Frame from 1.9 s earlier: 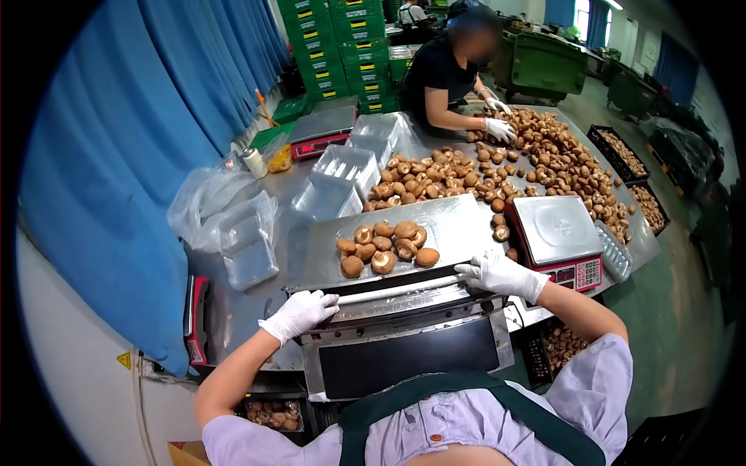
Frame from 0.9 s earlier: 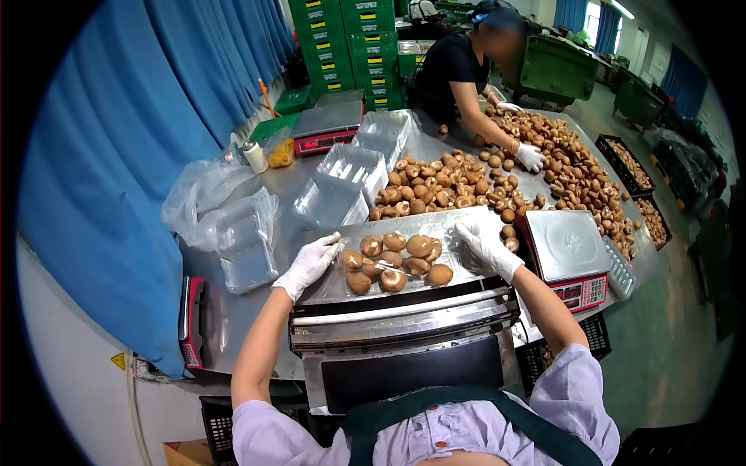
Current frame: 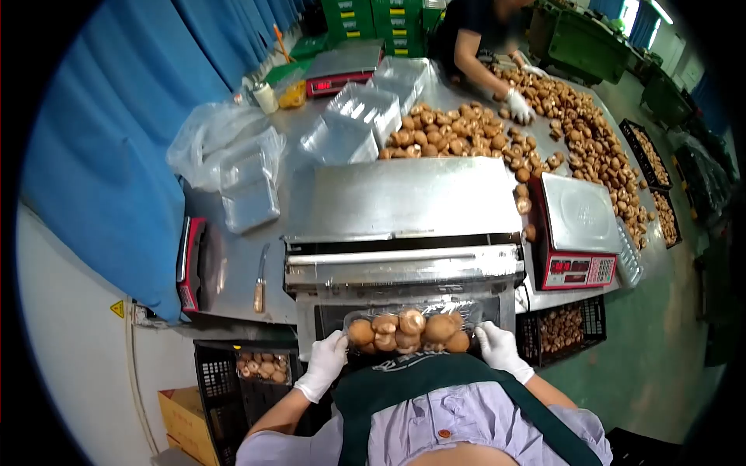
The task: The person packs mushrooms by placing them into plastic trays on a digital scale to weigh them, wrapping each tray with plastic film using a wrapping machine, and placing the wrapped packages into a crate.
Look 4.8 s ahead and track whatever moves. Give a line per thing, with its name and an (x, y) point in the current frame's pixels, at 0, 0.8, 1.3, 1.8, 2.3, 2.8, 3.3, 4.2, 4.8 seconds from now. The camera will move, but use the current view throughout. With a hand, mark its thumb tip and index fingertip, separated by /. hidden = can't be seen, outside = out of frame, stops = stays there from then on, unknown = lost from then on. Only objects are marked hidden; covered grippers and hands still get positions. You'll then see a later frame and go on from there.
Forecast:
clear plastic tray of mushrooms: (409, 331) (428, 371) (427, 423) (390, 403) (261, 402) (269, 393) hidden hidden hidden
clear plastic tray: (628, 255) (628, 255) (628, 255) (628, 255) (628, 255) (628, 255) (628, 255) (621, 250) (593, 220)
sheet of plastic wrap: (409, 324) (427, 358) (429, 416) (406, 382) (262, 402) (269, 393) hidden hidden hidden
left hand: (345, 332)/(346, 340) (407, 380)/(412, 379) (421, 411)/(429, 410) (357, 390)/(350, 389) (260, 419)/(271, 409) (268, 404)/(274, 411) (239, 343)/(222, 340) (541, 250)/(535, 233) (523, 248)/(519, 248)
right hand: (478, 325)/(480, 327) (458, 367)/(449, 367) (451, 386)/(410, 412) (386, 338)/(382, 338) (399, 324)/(395, 325) (401, 328)/(395, 327) (565, 261)/(570, 249) (619, 262)/(619, 262) (628, 235)/(629, 233)

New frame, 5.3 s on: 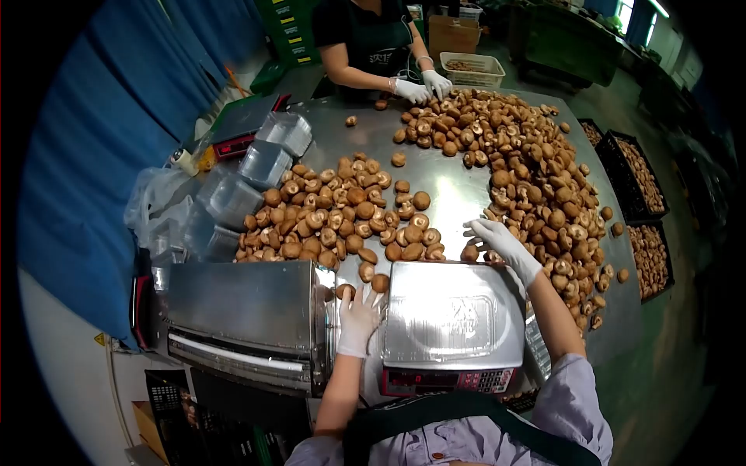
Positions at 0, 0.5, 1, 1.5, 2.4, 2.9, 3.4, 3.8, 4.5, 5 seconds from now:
handful of brown mushrooms: (399, 236) (371, 212) (364, 216) (417, 280) (440, 340) (445, 320) (452, 325) (448, 325) (443, 322) (452, 329)
left hand: (346, 288)/(363, 283) (338, 222)/(370, 215) (332, 215)/(362, 208) (386, 270)/(417, 261) (422, 347)/(416, 323) (429, 319)/(412, 290) (466, 349)/(467, 309) (365, 307)/(359, 290) (423, 298)/(421, 284) (430, 334)/(424, 299)
right hand: (471, 224)/(465, 230) (387, 180)/(384, 193) (364, 206)/(362, 194) (437, 281)/(430, 251) (458, 352)/(472, 332) (483, 309)/(485, 292) (495, 316)/(495, 299) (515, 321)/(519, 303) (463, 303)/(471, 280) (483, 337)/(494, 309)

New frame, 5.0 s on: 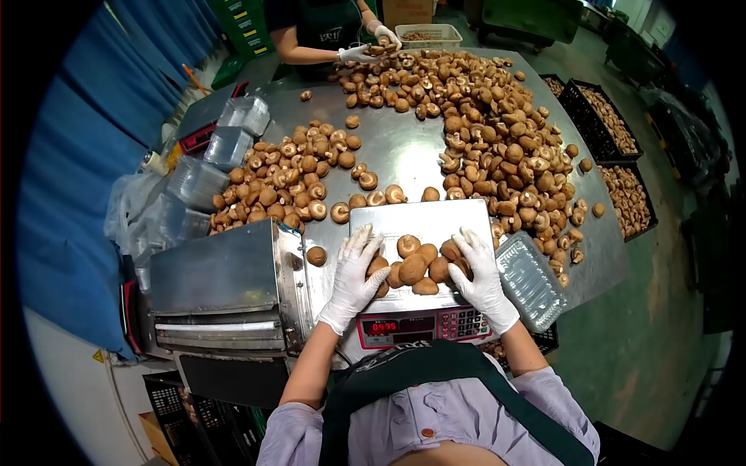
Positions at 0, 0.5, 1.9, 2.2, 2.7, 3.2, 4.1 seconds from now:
clear plastic tray: (420, 266) (416, 266) (413, 264) (415, 265) (394, 264) (232, 269) (186, 293)
handful of brown mushrooms: (416, 267) (406, 264) (411, 263) (412, 264) (391, 263) (232, 266) (187, 291)
left hand: (392, 271)/(381, 237) (400, 284)/(379, 236) (330, 260)/(320, 246) (349, 271)/(343, 257) (327, 259)/(323, 247) (195, 267)/(195, 257) (174, 334)/(176, 331)
right hand: (449, 269)/(455, 239) (409, 261)/(408, 229) (491, 249)/(490, 241) (474, 257)/(474, 257) (461, 261)/(462, 264) (280, 261)/(289, 266) (248, 342)/(238, 329)

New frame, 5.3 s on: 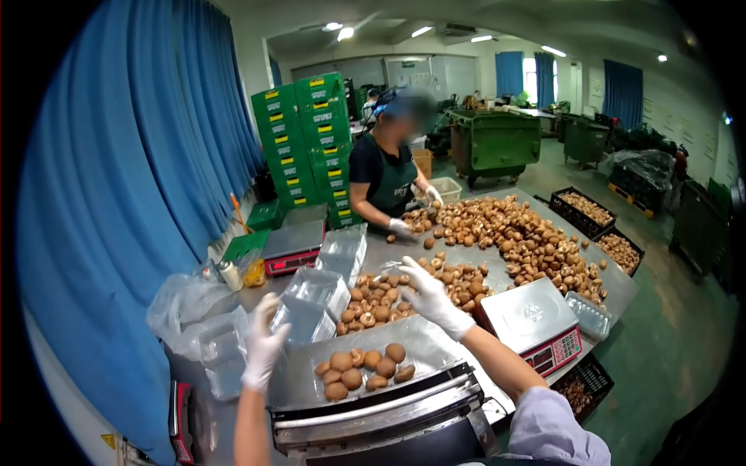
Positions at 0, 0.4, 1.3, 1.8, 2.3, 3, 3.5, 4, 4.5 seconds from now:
clear plastic tray: (365, 370) (361, 373) (399, 463) outside outside outside outside outside outside
sheet of plastic wrap: (353, 326) (361, 368) (398, 458) outside outside (429, 465) outside outside outside
handful of brown mushrooms: (365, 369) (361, 373) (400, 464) outside outside outside outside outside outside
left hand: (287, 333)/(277, 308) (307, 363)/(314, 373) outside outside outside/(406, 464) outside outside unknown
right hand: (405, 295)/(404, 275) (406, 339)/(412, 340) (453, 445)/(458, 446) (463, 460)/(462, 455) (432, 452)/(419, 451) outside (401, 465)/(395, 464) stops

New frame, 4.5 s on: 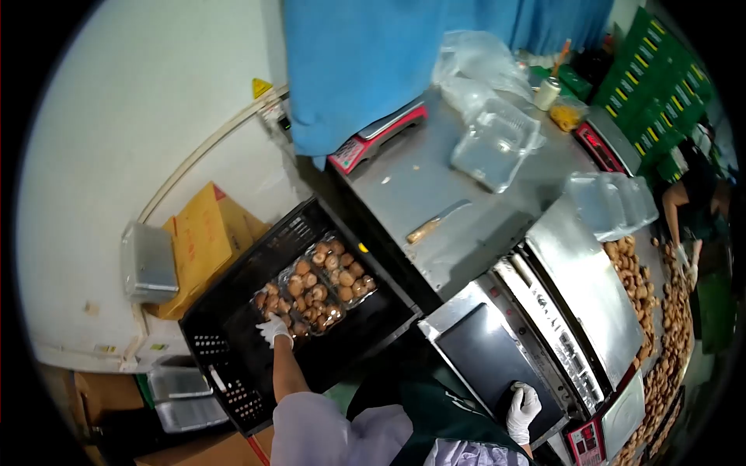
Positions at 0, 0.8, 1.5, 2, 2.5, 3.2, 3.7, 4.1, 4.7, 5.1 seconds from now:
clear plastic tray: outside outside outside (613, 463) (605, 459) (608, 461) (629, 419) stops
left hand: (268, 312)/(258, 327) outside unknown

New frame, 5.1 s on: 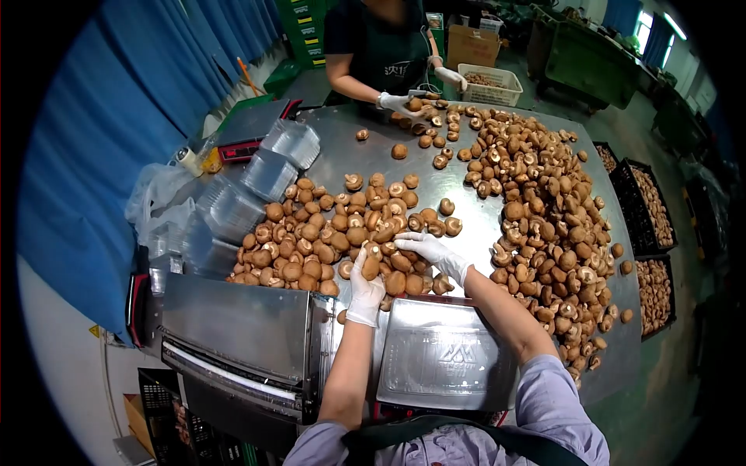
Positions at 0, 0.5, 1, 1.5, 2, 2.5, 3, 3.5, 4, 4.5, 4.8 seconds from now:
handful of brown mushrooms: (394, 261) (415, 267) (451, 353) (457, 360) (453, 360) (454, 358) (452, 359) (450, 363) (449, 361) (455, 364) (455, 364)
brown mushroom: hidden hidden hidden (426, 338) (426, 338) (421, 338) (415, 338) (405, 355) hidden hidden hidden
brown mushroom: hidden (348, 327) (348, 327) (348, 327) (348, 327) (348, 327) (348, 327) (348, 327) (340, 316) (394, 320) (422, 340)
left hand: (360, 249)/(370, 242) (401, 293)/(389, 250) (437, 373)/(437, 354) (403, 364)/(395, 344) (377, 343)/(374, 328) (426, 345)/(412, 326) (409, 334)/(408, 327) (401, 340)/(413, 336) (353, 330)/(356, 316) (399, 338)/(399, 316) (378, 330)/(383, 321)
right hand: (395, 244)/(394, 239) (433, 290)/(433, 256) (462, 386)/(477, 356) (497, 370)/(514, 345) (519, 370)/(530, 352) (495, 367)/(508, 347) (497, 367)/(509, 350) (442, 367)/(448, 344) (467, 363)/(475, 338) (567, 431)/(573, 420) (573, 412)/(580, 402)

